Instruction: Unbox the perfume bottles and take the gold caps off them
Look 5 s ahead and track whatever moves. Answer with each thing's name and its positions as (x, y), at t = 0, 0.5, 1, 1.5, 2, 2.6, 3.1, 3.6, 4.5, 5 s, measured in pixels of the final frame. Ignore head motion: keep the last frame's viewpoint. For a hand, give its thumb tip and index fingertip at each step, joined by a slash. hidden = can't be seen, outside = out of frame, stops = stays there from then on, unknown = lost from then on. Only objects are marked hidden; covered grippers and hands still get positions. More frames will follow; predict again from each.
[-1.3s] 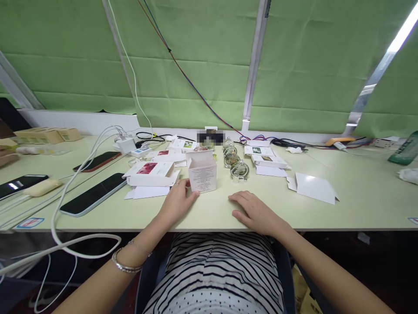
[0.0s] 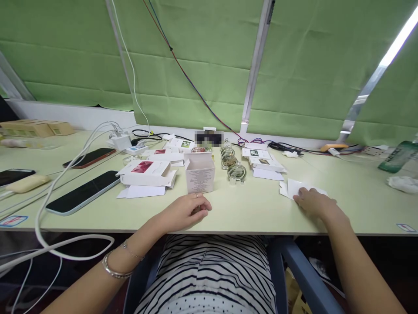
white cardboard box liner: (301, 189) (222, 213) (225, 212) (228, 211) (227, 210) (228, 213) (228, 213) (228, 214) (232, 215) (226, 225)
left hand: (207, 211)/(210, 212) (208, 212)/(210, 209) (208, 217)/(210, 208) (209, 233)/(205, 222) (209, 224)/(201, 218) (207, 229)/(206, 228) (208, 230)/(206, 224) (208, 230)/(205, 220) (208, 225)/(213, 212) (210, 221)/(216, 197)
right hand: (297, 195)/(300, 198) (232, 232)/(226, 208) (239, 235)/(233, 198) (238, 227)/(234, 195) (240, 222)/(235, 201) (241, 230)/(236, 204) (242, 231)/(236, 206) (244, 234)/(237, 208) (245, 222)/(240, 204) (242, 236)/(231, 215)

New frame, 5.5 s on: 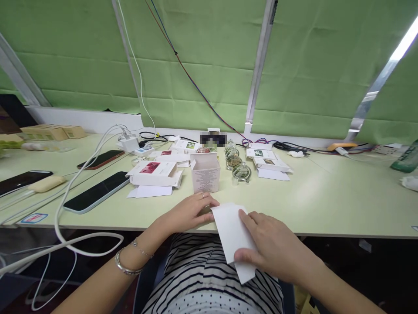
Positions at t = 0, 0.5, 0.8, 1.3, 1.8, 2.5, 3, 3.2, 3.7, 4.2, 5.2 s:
white cardboard box liner: (234, 234) (234, 213) (234, 212) (236, 215) (234, 215) (232, 210) stops
left hand: (216, 216)/(220, 208) (215, 213)/(214, 209) (215, 215)/(216, 206) (216, 227)/(219, 199) (215, 235)/(221, 194) (215, 231)/(218, 194) (217, 235)/(219, 195) (216, 235)/(219, 194) (214, 234)/(221, 196) (217, 230)/(221, 196) (216, 230)/(221, 197)
right hand: (235, 251)/(237, 219) (250, 240)/(238, 201) (242, 235)/(237, 199) (248, 239)/(237, 201) (245, 239)/(234, 202) (247, 226)/(248, 183) (244, 229)/(239, 193) (242, 231)/(237, 193) (242, 233)/(239, 192) (245, 222)/(238, 194) (252, 217)/(242, 195)

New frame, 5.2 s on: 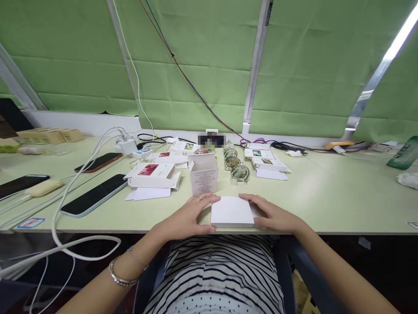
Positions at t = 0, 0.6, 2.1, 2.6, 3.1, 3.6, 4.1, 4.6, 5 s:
white cardboard box liner: (232, 211) (233, 211) (233, 206) (232, 210) (239, 206) (241, 205) (244, 211) stops
left hand: (215, 230)/(220, 198) (217, 232)/(217, 196) (217, 232)/(218, 194) (225, 239)/(218, 195) (225, 234)/(229, 212) (225, 239)/(237, 220) (215, 218)/(221, 211) stops
right hand: (251, 217)/(241, 196) (250, 224)/(239, 200) (268, 213)/(264, 211) (253, 210)/(248, 194) (243, 225)/(246, 200) (244, 221)/(247, 198) (257, 228)/(252, 201) (260, 231)/(252, 204) (259, 226)/(250, 204)

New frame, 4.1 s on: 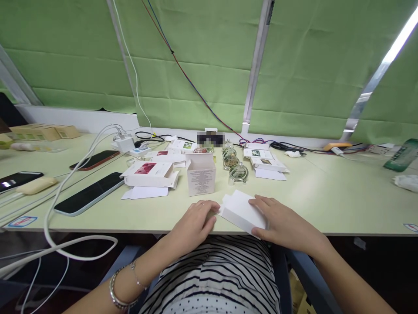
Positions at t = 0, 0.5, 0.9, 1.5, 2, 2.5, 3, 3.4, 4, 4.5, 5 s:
white cardboard box liner: (242, 212) (243, 212) (243, 209) (245, 205) (254, 192) (269, 174) (270, 174) (266, 175) (271, 171) (215, 128) (226, 137)
printed perfume carton: (201, 176) (201, 176) (201, 176) (201, 176) (201, 176) (203, 175) (209, 179) (216, 182) (223, 183) (228, 193) (222, 193)
left hand: (213, 218)/(219, 211) (212, 218)/(219, 213) (211, 218)/(219, 213) (213, 216)/(218, 209) (195, 191)/(193, 182) (212, 170)/(195, 142) (212, 167)/(205, 148) (215, 173)/(209, 148) (229, 185)/(215, 158) (230, 192)/(234, 184) (235, 187)/(232, 169)
right hand: (255, 229)/(250, 202) (258, 232)/(250, 205) (257, 226)/(248, 204) (260, 223)/(250, 202) (268, 209)/(261, 188) (281, 190)/(271, 171) (280, 188)/(271, 171) (278, 189)/(267, 174) (283, 186)/(271, 167) (241, 149)/(221, 140) (242, 151)/(231, 144)

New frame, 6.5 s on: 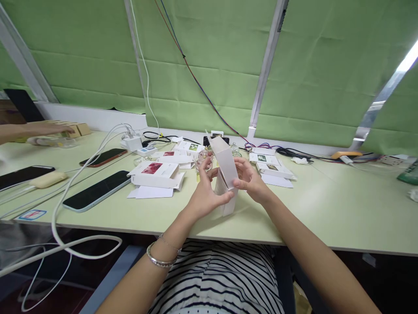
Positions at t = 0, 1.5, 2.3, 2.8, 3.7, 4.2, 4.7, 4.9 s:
white cardboard box liner: (225, 163) (233, 174) hidden hidden hidden hidden hidden hidden
printed perfume carton: (226, 194) (229, 194) (297, 182) (310, 191) (316, 193) stops
round greenish glass perfume bottle: (245, 178) (245, 178) (245, 178) (245, 178) (245, 178) (243, 167) (230, 195) (231, 195)
left hand: (234, 193)/(211, 158) (238, 200)/(227, 167) (210, 205)/(215, 188) (211, 207)/(214, 198) (212, 207)/(216, 204) (212, 206)/(212, 186) (219, 198)/(221, 187) (221, 202)/(222, 183)
right hand: (234, 182)/(231, 161) (236, 199)/(233, 199) (307, 178)/(301, 174) (328, 184)/(323, 175) (254, 175)/(251, 165) (245, 173)/(247, 167) (241, 181)/(238, 181) (250, 183)/(249, 181)

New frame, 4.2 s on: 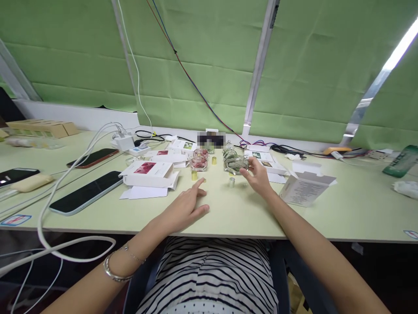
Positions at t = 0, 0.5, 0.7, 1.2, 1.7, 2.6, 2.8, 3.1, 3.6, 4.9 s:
round greenish glass perfume bottle: (238, 165) (225, 193) stops
left hand: (207, 205)/(207, 184) (214, 197)/(216, 185) (216, 200)/(217, 181) (218, 201)/(222, 182) stops
right hand: (240, 170)/(241, 165) (236, 179)/(232, 179) (244, 181)/(244, 178) (233, 180)/(229, 177) (232, 181)/(225, 177) (231, 182)/(225, 180) (230, 182)/(226, 181) (230, 182)/(226, 181) (234, 177)/(227, 171) (234, 177)/(232, 169)

